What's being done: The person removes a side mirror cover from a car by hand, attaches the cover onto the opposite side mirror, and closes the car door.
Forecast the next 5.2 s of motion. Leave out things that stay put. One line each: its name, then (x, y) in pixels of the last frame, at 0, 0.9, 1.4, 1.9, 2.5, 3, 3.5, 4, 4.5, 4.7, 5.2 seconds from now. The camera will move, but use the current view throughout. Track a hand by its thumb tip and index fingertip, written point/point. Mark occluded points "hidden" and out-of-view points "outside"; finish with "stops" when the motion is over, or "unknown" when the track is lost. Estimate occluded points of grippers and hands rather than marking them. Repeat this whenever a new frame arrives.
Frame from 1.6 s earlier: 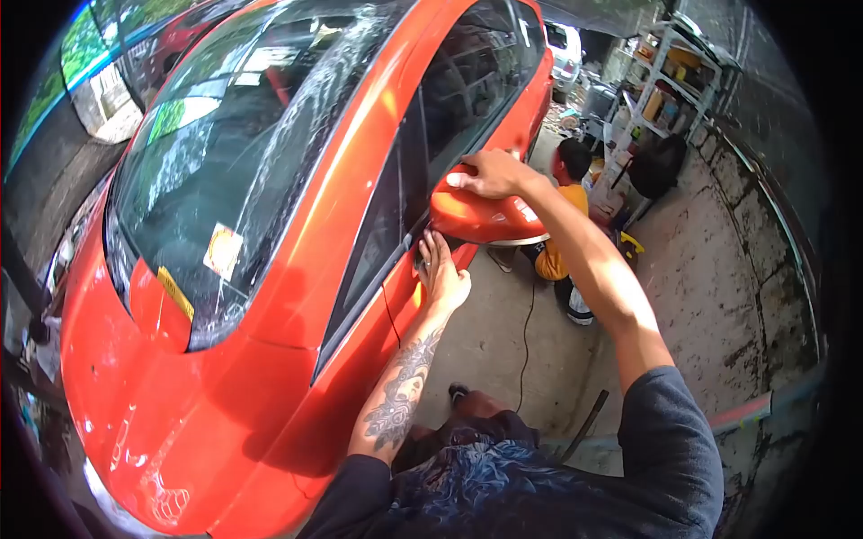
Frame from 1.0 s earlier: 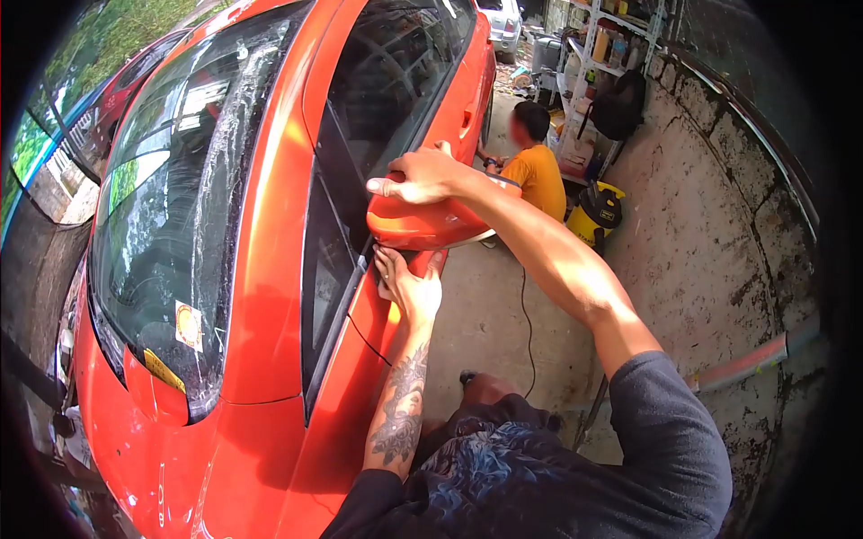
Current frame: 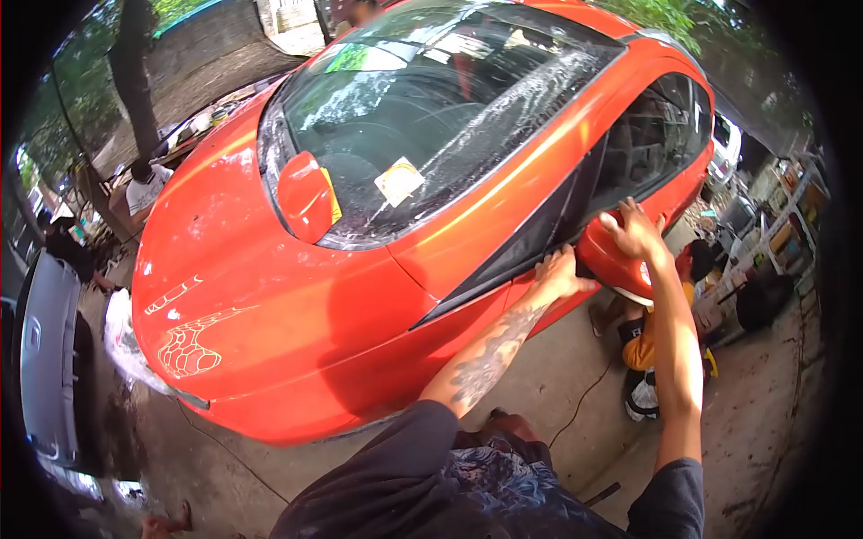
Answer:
red side mirror cover: (305, 197) (307, 208) (142, 247) outside (174, 505) (99, 431) (98, 359) (108, 292) (118, 255) (118, 244) (120, 212)
left hand: (590, 289)/(567, 246) (340, 187)/(324, 177) (27, 221)/(49, 290) outside (144, 499)/(153, 509) (85, 433)/(89, 428) (69, 361)/(77, 361) (84, 309)/(89, 315) (102, 261)/(104, 266) (113, 252)/(116, 255) (122, 210)/(126, 212)
right hand: (600, 218)/(623, 202) (555, 459)/(556, 462) (534, 446)/(537, 440) (418, 477)/(410, 460) (186, 512)/(187, 509) (93, 421)/(97, 421) (95, 344)/(98, 350) (111, 287)/(104, 293) (120, 253)/(113, 258) (119, 244)/(115, 248) (123, 212)/(120, 215)

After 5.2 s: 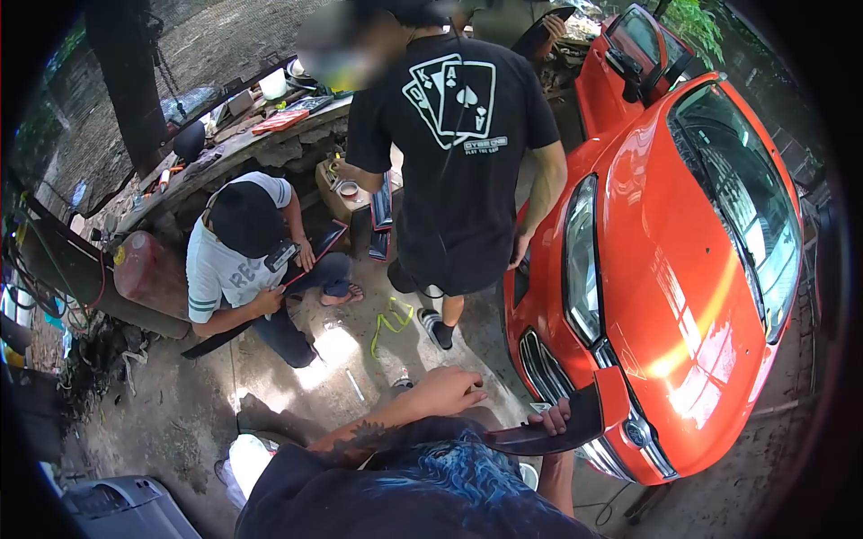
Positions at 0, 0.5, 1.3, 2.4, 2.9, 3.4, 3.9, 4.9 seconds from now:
red side mirror cover: (583, 412) (615, 367) (624, 328) (650, 191) (633, 109) (588, 34) (588, 47) (600, 53)
red front passenger car door: (611, 78) (611, 78) (611, 78) (611, 78) (611, 78) (611, 78) (611, 78) (637, 91)
left hand: (484, 396)/(476, 387) (380, 427)/(382, 431) (438, 382)/(433, 385) (618, 94)/(619, 101) (589, 67)/(586, 69) (579, 24)/(581, 30) (591, 48)/(590, 53) (614, 67)/(615, 76)
right hand: (572, 404)/(569, 418) (603, 356)/(606, 371) (618, 319)/(620, 333) (650, 191)/(646, 191) (637, 113)/(634, 111) (596, 42)/(591, 41) (599, 53)/(591, 50) (609, 55)/(602, 56)

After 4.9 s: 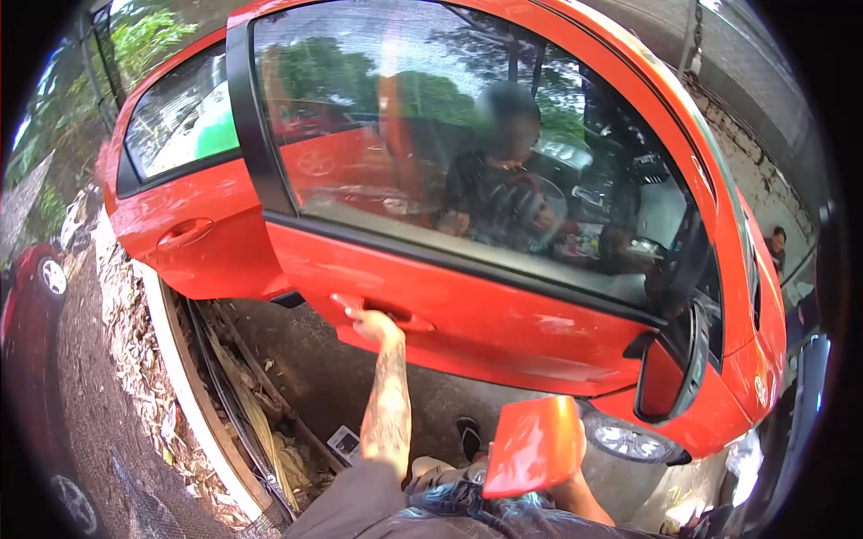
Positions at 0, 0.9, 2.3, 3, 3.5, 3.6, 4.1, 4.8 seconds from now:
red side mirror cover: (534, 446) (524, 417) (537, 393) (580, 426) (601, 444) (620, 443) (669, 427) (676, 409)
red front passenger car door: (472, 267) (502, 231) (513, 247) (561, 235) stops
black side mirror housing: (672, 367) (672, 367) (672, 367) (672, 367) (671, 319) (673, 319) (664, 314) (651, 295)
left hand: (347, 307)/(367, 309) (387, 220)/(408, 234) (398, 202)/(414, 205) (526, 276)/(513, 264) (643, 344)/(611, 301) (644, 345)/(609, 305) (627, 332)/(587, 309) (600, 272)/(571, 246)
right hand: (568, 420)/(542, 437) (553, 395)/(562, 409) (561, 383)/(561, 402) (595, 422)/(595, 436) (617, 436)/(615, 447) (635, 434)/(632, 444) (681, 414)/(678, 423) (691, 385)/(688, 402)

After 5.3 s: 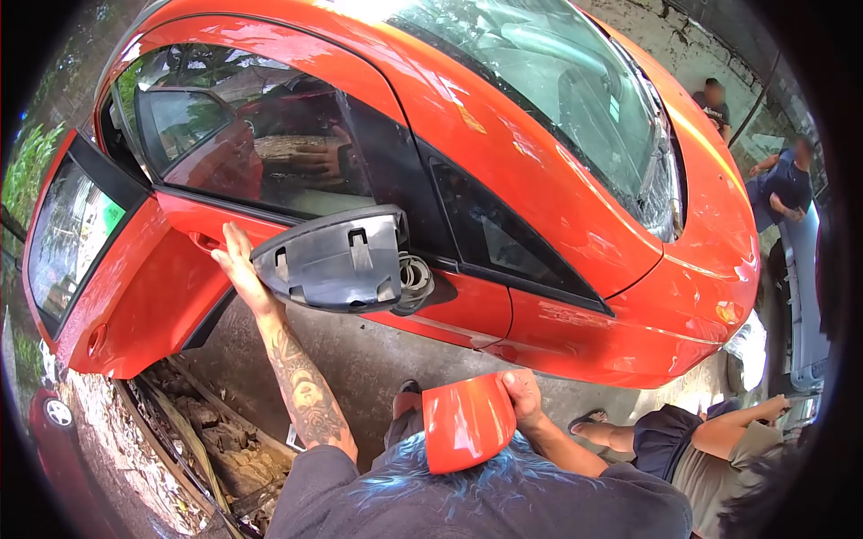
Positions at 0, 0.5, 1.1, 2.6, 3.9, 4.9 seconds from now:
red side mirror cover: (468, 422) (470, 363) (364, 370) (348, 284) (349, 270) (326, 302)
black side mirror housing: (333, 261) (329, 242) stops
left hand: (211, 256)/(229, 225) (247, 338)/(226, 304) (222, 399)/(252, 399) unknown
right hand: (505, 373)/(494, 404) (474, 352)/(468, 381) (424, 379)/(378, 356) (384, 338)/(440, 260) (382, 338)/(423, 239) (365, 368)/(411, 268)

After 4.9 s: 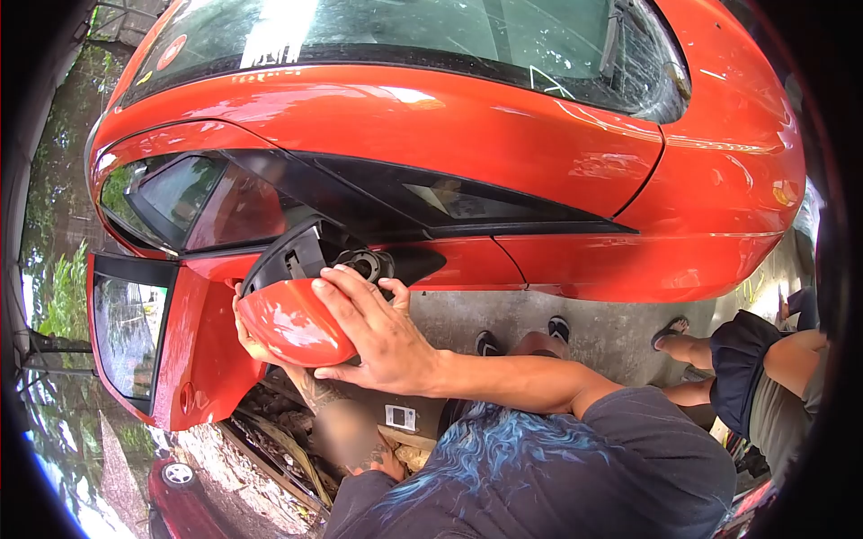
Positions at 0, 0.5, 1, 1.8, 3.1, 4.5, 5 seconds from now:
red side mirror cover: (297, 322) (313, 346) (336, 300) (320, 291) (304, 290) (307, 281) (334, 270)
left hand: (242, 320)/(244, 292) (243, 342)/(240, 316) (258, 357)/(256, 332) (294, 349)/(256, 321) (307, 334)/(248, 302) (300, 353)/(237, 297) (356, 325)/(286, 237)
right hand: (324, 378)/(321, 282) (349, 394)/(344, 305) (384, 344)/(368, 234) (388, 283)/(407, 208) (337, 325)/(393, 222) (361, 316)/(382, 234) (382, 314)/(376, 249)

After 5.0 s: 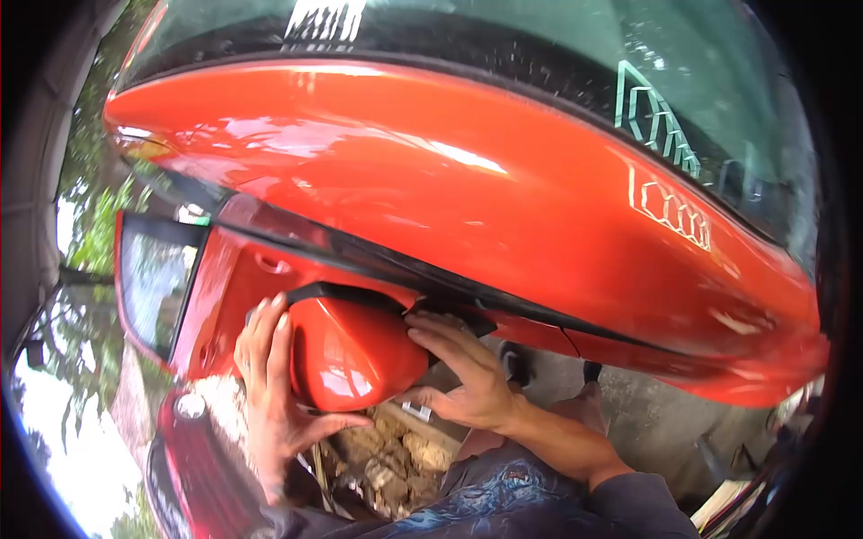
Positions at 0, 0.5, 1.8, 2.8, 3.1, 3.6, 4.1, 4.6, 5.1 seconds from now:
red side mirror cover: (351, 352) (358, 359) (319, 358) (316, 351) (312, 356) (299, 360) (305, 366) (289, 371) (263, 379)
left hand: (369, 418)/(287, 316) (374, 405)/(312, 310) (372, 405)/(308, 336) (375, 396)/(304, 322) (369, 401)/(286, 319) (327, 392)/(232, 346) (292, 389)/(245, 333) (388, 388)/(320, 332) (383, 385)/(325, 329)
right hand: (404, 402)/(411, 329) (400, 396)/(399, 326) (350, 394)/(360, 305) (355, 361)/(355, 304) (359, 349)/(356, 293) (354, 418)/(355, 272) (374, 397)/(346, 359) (364, 407)/(297, 344) (377, 394)/(274, 361)

